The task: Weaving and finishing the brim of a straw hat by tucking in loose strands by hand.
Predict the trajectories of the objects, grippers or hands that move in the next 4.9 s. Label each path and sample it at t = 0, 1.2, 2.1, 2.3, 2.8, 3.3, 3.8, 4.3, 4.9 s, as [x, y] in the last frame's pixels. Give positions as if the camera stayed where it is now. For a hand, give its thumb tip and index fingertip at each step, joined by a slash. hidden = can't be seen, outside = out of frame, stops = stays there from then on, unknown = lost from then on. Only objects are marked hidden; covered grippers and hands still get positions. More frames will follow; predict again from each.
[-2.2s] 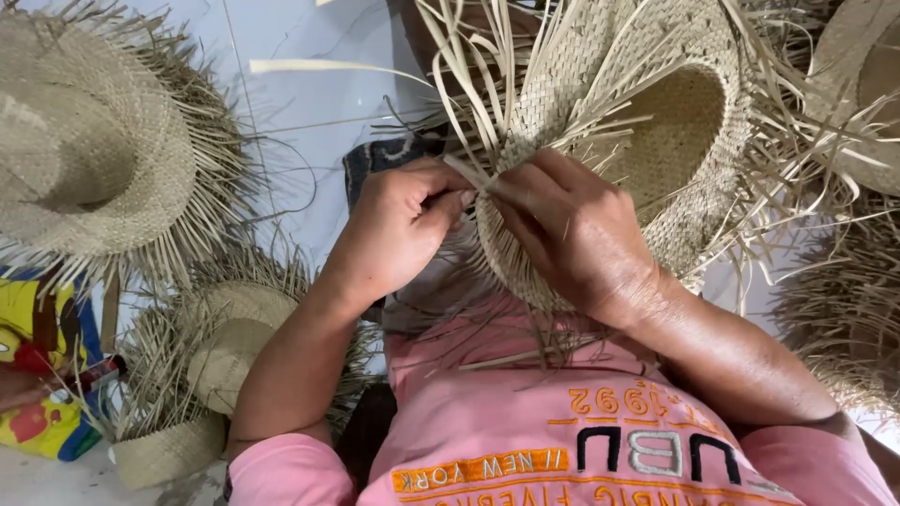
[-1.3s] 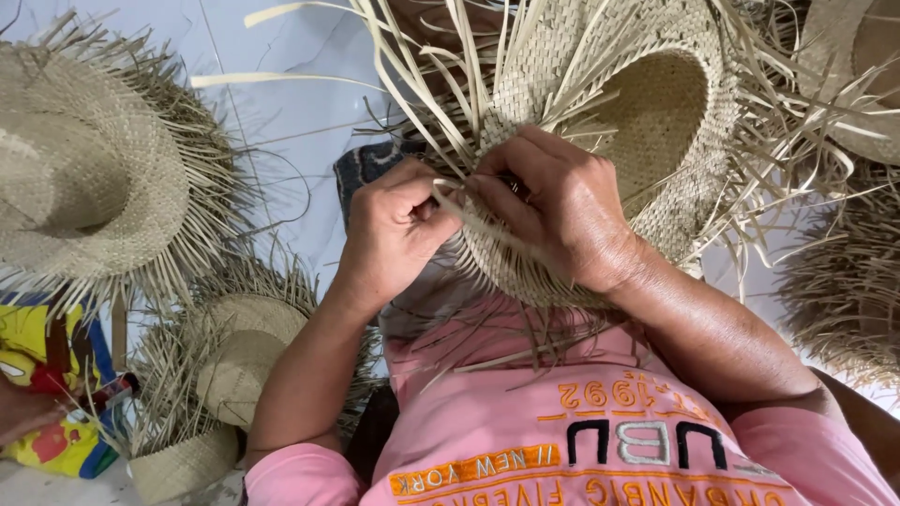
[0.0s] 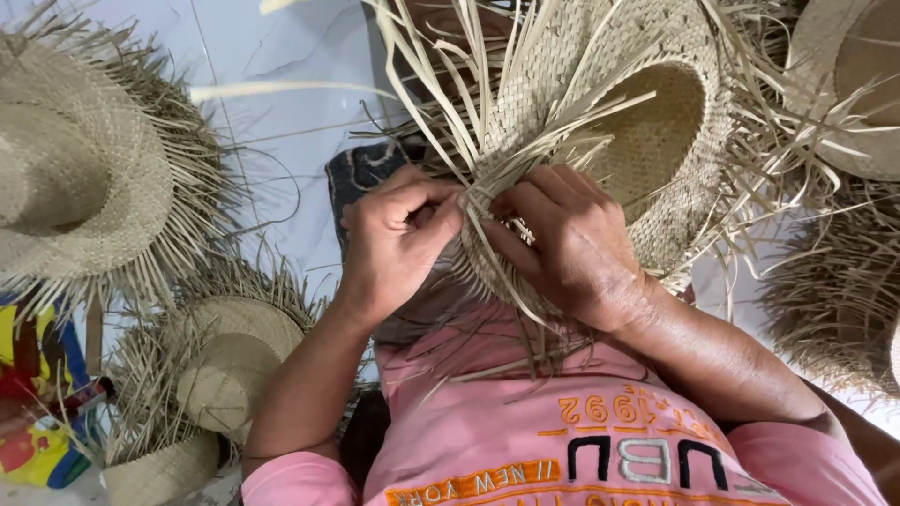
straw hat with unfinished brim and long loose strands: [602, 138] [612, 143] [629, 145] [632, 141] [630, 143] [613, 142] [596, 144] [587, 145] [609, 149]
left hand: [461, 207]/[465, 196] [462, 204]/[465, 188] [495, 197]/[485, 203] [481, 195]/[468, 195] [478, 200]/[478, 177] [482, 182]/[482, 184] [474, 182]/[470, 203] [472, 172]/[475, 181] [478, 196]/[450, 175]
right hand: [490, 229]/[508, 217] [496, 235]/[484, 212] [496, 164]/[486, 183] [512, 211]/[503, 173] [502, 198]/[502, 177] [508, 222]/[503, 212] [508, 211]/[512, 215] [575, 233]/[582, 238] [510, 202]/[500, 176]

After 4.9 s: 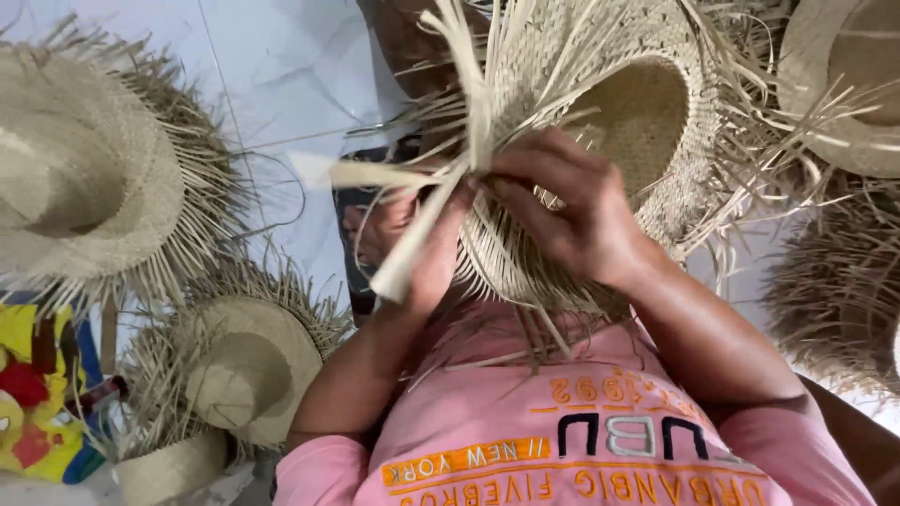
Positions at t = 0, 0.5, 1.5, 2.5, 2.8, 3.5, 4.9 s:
straw hat with unfinished brim and long loose strands: [593, 141] [595, 141] [590, 139] [583, 133] [569, 132] [573, 129] [584, 133]
left hand: [472, 191]/[444, 171] [475, 171]/[457, 166] [459, 185]/[447, 184] [373, 226]/[374, 215] [273, 275]/[276, 278] [442, 180]/[446, 182] [439, 194]/[447, 189]
right hand: [500, 192]/[490, 168] [487, 177]/[483, 147] [402, 287]/[393, 298] [444, 207]/[437, 163] [442, 212]/[435, 162] [461, 218]/[467, 205] [485, 197]/[472, 166]

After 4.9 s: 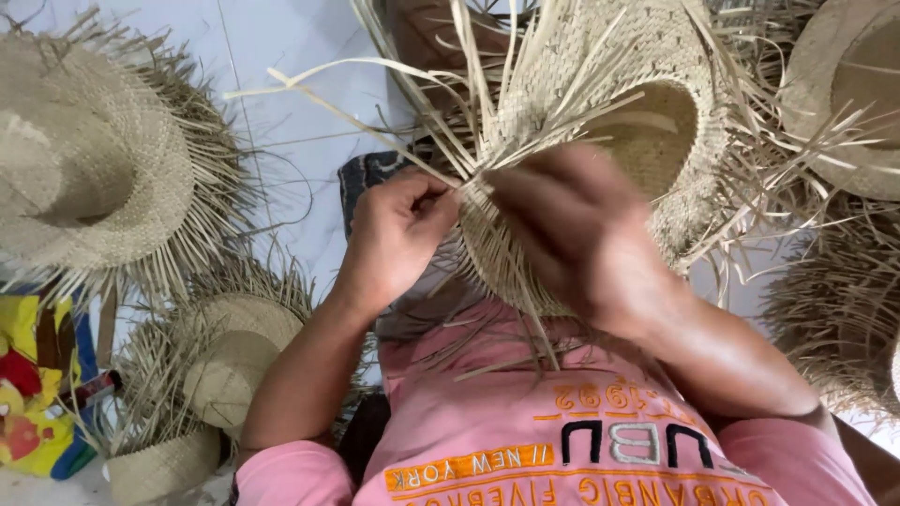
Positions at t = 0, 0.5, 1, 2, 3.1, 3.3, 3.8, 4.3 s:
left hand: [454, 204]/[461, 199] [464, 206]/[466, 200] [462, 192]/[468, 197] [461, 201]/[464, 189] [476, 191]/[468, 181] [478, 196]/[468, 163] [471, 195]/[475, 175] [465, 182]/[468, 174]
right hand: [501, 208]/[491, 177] [480, 233]/[476, 220] [481, 219]/[488, 221] [491, 230]/[479, 202] [507, 173]/[500, 150] [494, 189]/[480, 166] [484, 181]/[483, 166] [554, 179]/[543, 166]

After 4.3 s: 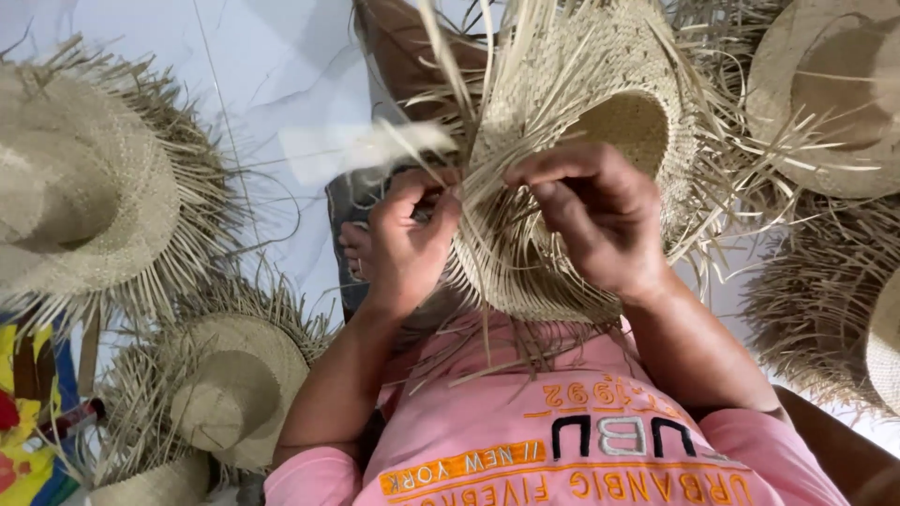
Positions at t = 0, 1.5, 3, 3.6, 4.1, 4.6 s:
straw hat with unfinished brim and long loose strands: [577, 159] [579, 161] [572, 164] [555, 163] [563, 165] [562, 161]
left hand: [456, 190]/[458, 181] [424, 165]/[431, 200] [440, 190]/[446, 203] [358, 234]/[354, 222] [446, 224]/[436, 221] [252, 387]/[237, 390]
right hand: [540, 182]/[529, 171] [453, 274]/[467, 267] [455, 280]/[459, 271] [450, 272]/[451, 266] [455, 214]/[452, 195] [452, 212]/[451, 196]

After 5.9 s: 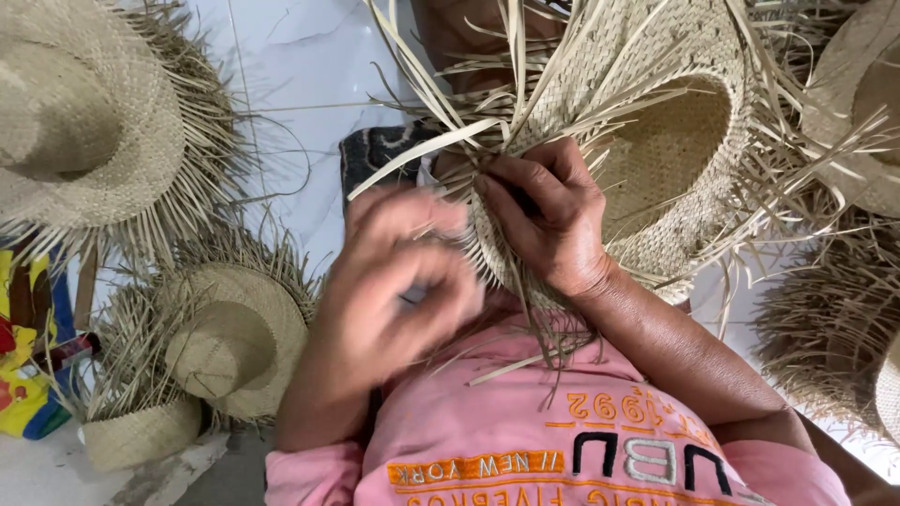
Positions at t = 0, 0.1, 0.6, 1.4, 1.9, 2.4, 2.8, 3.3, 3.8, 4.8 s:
straw hat with unfinished brim and long loose strands: [623, 148] [629, 146] [635, 143] [638, 143] [643, 139] [635, 137] [663, 128] [656, 128] [655, 140] [634, 150]
left hand: [484, 293]/[463, 278] [479, 206]/[457, 201] [473, 203]/[462, 202] [405, 265]/[384, 267] [464, 224]/[452, 227] [448, 218]/[436, 179] [534, 200]/[490, 228] [540, 160]/[524, 144] [513, 171]/[516, 168] [489, 191]/[480, 179]
right hand: [484, 185]/[491, 167] [488, 188]/[492, 165] [486, 183]/[493, 160] [491, 183]/[498, 162] [489, 185]/[496, 157] [520, 232]/[526, 214] [511, 243]/[518, 230] [554, 158]/[540, 125] [540, 181]/[531, 150] [498, 183]/[503, 170]

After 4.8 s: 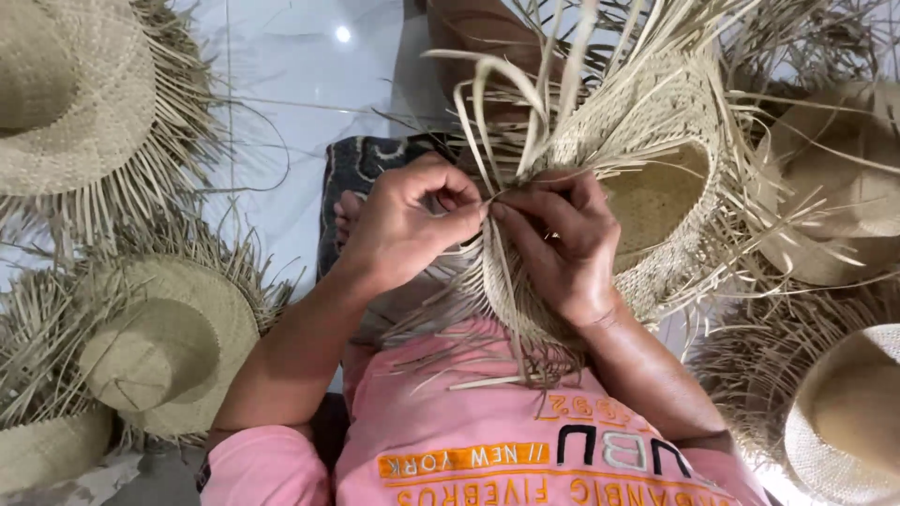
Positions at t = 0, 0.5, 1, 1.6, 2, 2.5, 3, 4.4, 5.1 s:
straw hat with unfinished brim and long loose strands: [612, 200] [604, 198] [604, 197] [624, 181] [618, 181] [618, 185] [611, 187] stops
left hand: [486, 221]/[479, 210] [360, 298]/[357, 299] [453, 253]/[453, 237] [496, 205]/[491, 214] [486, 199]/[487, 204] [492, 210]/[487, 207] [480, 197]/[481, 194] [487, 179]/[490, 185] [483, 182]/[491, 170]
right hand: [498, 213]/[504, 203] [489, 197]/[508, 199] [542, 230]/[546, 228] [521, 221]/[512, 223] [504, 217]/[513, 218] [535, 192]/[542, 192] [557, 300]/[568, 314] [505, 206]/[512, 215] [506, 172]/[490, 162]

